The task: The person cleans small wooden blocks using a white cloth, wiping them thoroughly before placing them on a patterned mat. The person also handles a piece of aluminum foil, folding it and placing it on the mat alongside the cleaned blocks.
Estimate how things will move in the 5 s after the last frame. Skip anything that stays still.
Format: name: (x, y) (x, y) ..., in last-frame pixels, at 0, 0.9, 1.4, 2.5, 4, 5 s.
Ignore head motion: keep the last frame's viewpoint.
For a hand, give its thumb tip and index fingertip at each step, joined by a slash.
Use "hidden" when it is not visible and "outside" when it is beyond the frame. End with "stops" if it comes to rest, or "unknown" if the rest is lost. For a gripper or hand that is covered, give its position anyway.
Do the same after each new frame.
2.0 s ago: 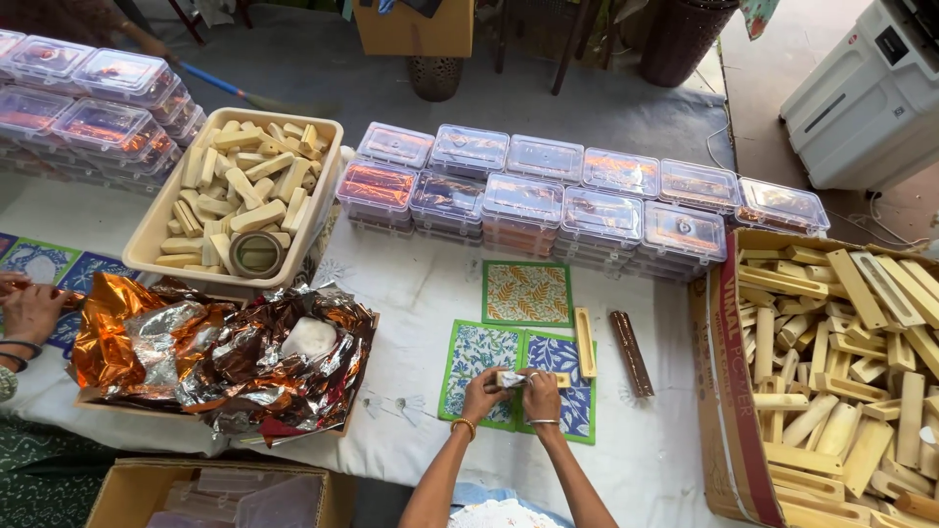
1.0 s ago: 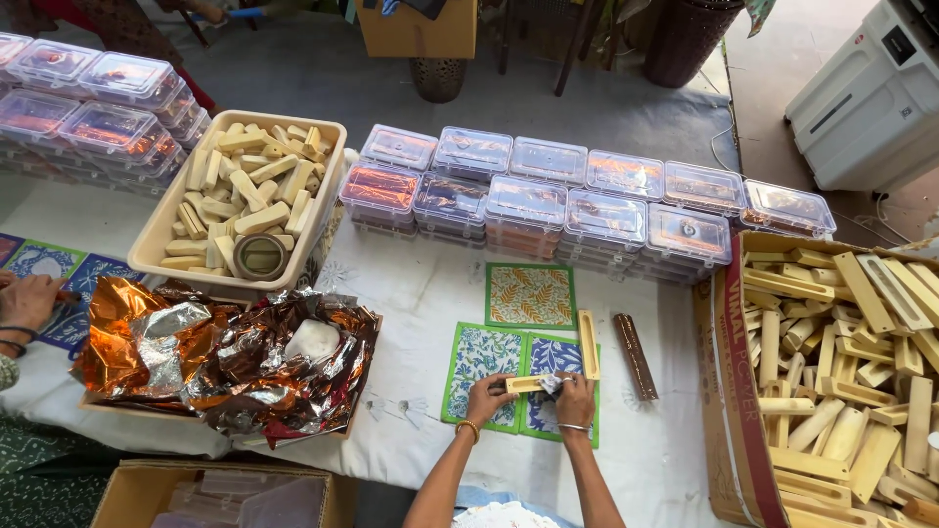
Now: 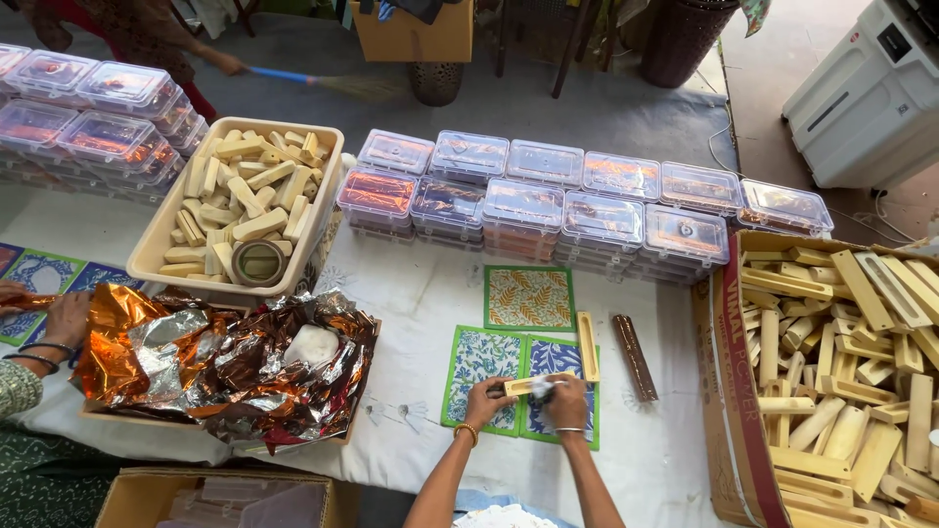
white cloth: (543, 387) (563, 368) (564, 371) (544, 372) (538, 368) (559, 371)
right hand: (559, 387)/(550, 380) (567, 373)/(569, 364) (577, 385)/(569, 364) (539, 383)/(540, 360) (530, 380)/(536, 359) (554, 385)/(559, 364)

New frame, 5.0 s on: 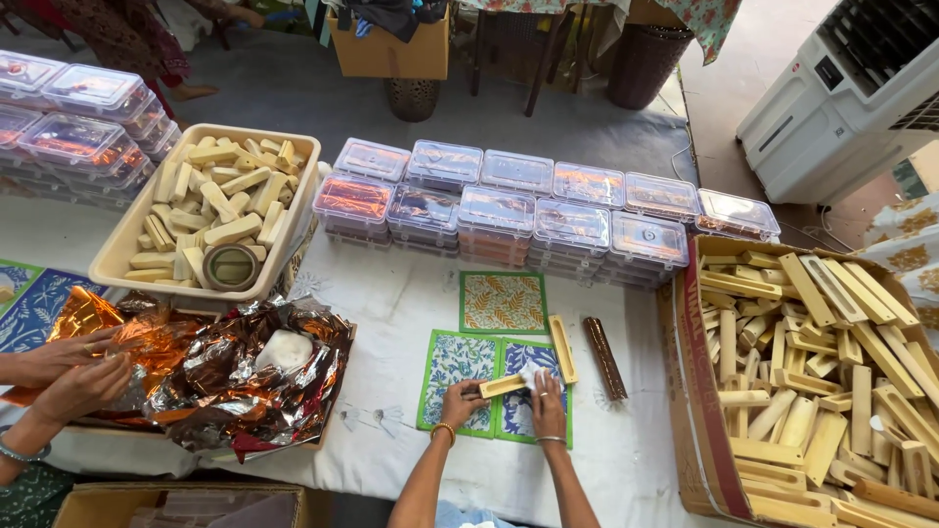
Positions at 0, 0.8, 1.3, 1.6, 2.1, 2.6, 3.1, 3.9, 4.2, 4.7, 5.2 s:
white cloth: (534, 375) (554, 383) (550, 371) (540, 371) (563, 386) (573, 388) (563, 371) (520, 357) (479, 389) (516, 362) (494, 380)
left hand: (488, 402)/(488, 380) (500, 394)/(494, 380) (495, 387)/(486, 369) (494, 394)/(491, 369) (481, 378)/(482, 362) (480, 388)/(480, 364) (489, 375)/(493, 375) (482, 384)/(486, 381) (469, 373)/(483, 387) (475, 380)/(487, 389) (487, 365)/(503, 380)
right hand: (529, 390)/(534, 369) (544, 385)/(557, 377) (545, 370)/(559, 357) (548, 369)/(548, 372) (566, 387)/(559, 387) (568, 388)/(569, 386) (568, 387)/(579, 360) (529, 375)/(521, 343) (488, 401)/(478, 379) (503, 375)/(508, 353) (482, 388)/(493, 368)

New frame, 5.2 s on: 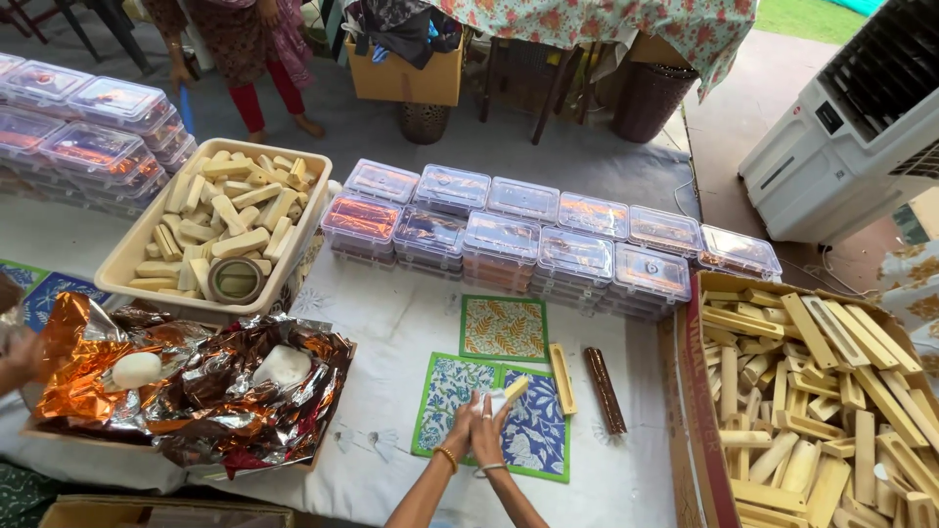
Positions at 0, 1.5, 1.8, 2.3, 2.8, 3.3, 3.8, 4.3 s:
grooved wooden block: (508, 396) (517, 405) (535, 406) (530, 395) (527, 382) (534, 394) (531, 403) (533, 405)
white cloth: (487, 403) (531, 394) (566, 393) (534, 391) (523, 397) (528, 401) (525, 411) (528, 411)
left hand: (480, 388)/(496, 404) (509, 409)/(501, 397) (518, 424)/(517, 401) (521, 415)/(500, 414) (519, 410)/(506, 425) (514, 410)/(511, 442) stops
right hand: (474, 412)/(486, 391) (531, 368)/(524, 377) (586, 372)/(570, 378) (537, 370)/(530, 377) (547, 377)/(518, 373) (537, 374)/(527, 382) (536, 384)/(529, 393) (540, 382)/(532, 394)

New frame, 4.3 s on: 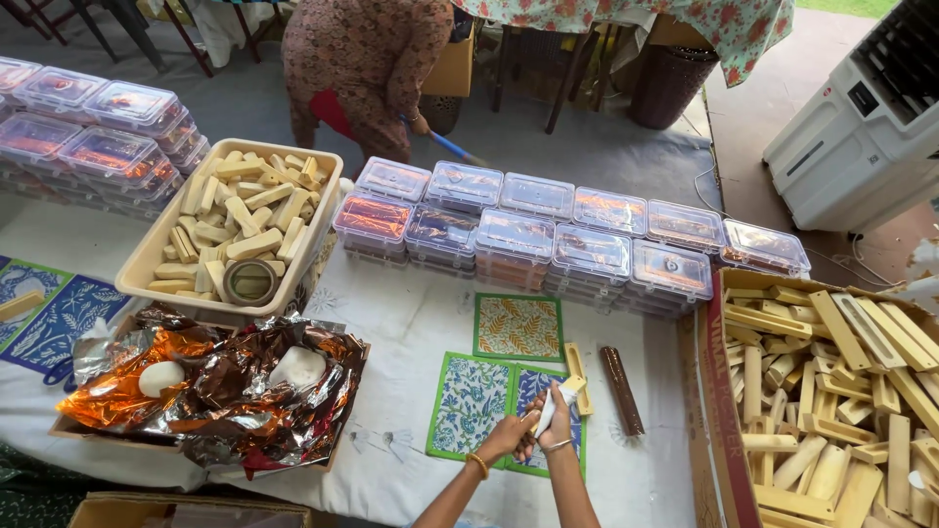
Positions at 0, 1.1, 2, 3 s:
grooved wooden block: (555, 403) (541, 420) stops
white cloth: (550, 409) (568, 412) (569, 404) (571, 401)
right hand: (562, 381)/(554, 393) (583, 384)/(572, 393) (580, 378)/(571, 391) (584, 374)/(574, 386)

